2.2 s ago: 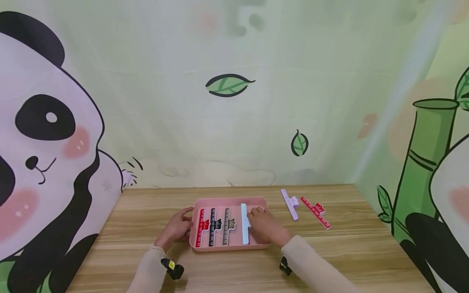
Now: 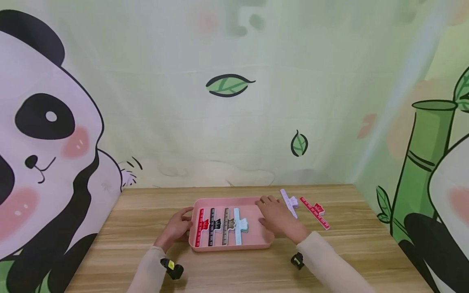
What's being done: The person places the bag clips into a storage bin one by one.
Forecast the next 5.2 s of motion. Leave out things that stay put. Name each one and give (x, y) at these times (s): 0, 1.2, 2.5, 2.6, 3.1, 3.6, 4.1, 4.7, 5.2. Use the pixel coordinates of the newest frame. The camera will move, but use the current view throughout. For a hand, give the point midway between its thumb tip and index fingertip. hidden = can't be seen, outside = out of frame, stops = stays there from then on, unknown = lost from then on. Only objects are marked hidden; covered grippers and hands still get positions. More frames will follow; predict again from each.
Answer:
lavender bag clip: (289, 203) (289, 203) (289, 205) (289, 205) (289, 206) (290, 205) (291, 199) (287, 199) (276, 203)
right hand: (252, 206) (279, 194) (284, 197) (284, 197) (284, 199) (285, 198) (287, 193) (283, 192) (272, 196)

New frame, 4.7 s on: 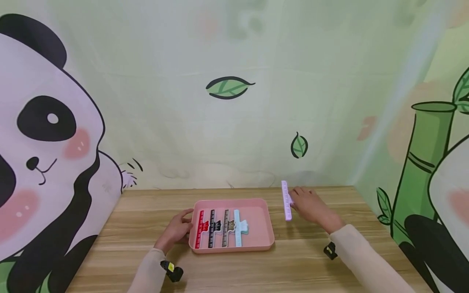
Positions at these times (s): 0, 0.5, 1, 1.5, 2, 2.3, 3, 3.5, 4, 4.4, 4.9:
lavender bag clip: (287, 200) (276, 204) (264, 211) (257, 218) (253, 225) (251, 227) (244, 227) stops
right hand: (283, 194) (272, 198) (260, 204) (254, 210) (251, 217) (249, 219) (243, 220) (243, 217) (258, 208) (268, 205) (287, 200)

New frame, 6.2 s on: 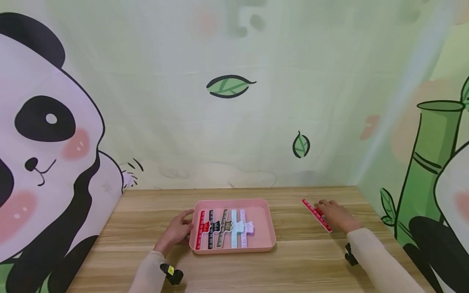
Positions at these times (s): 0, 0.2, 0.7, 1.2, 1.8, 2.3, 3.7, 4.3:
red bag clip: (317, 215) (318, 215) (315, 216) (315, 218) (307, 212) (296, 210) (259, 222) (257, 227)
right hand: (309, 206) (309, 206) (306, 208) (308, 210) (301, 205) (291, 203) (256, 214) (256, 220)

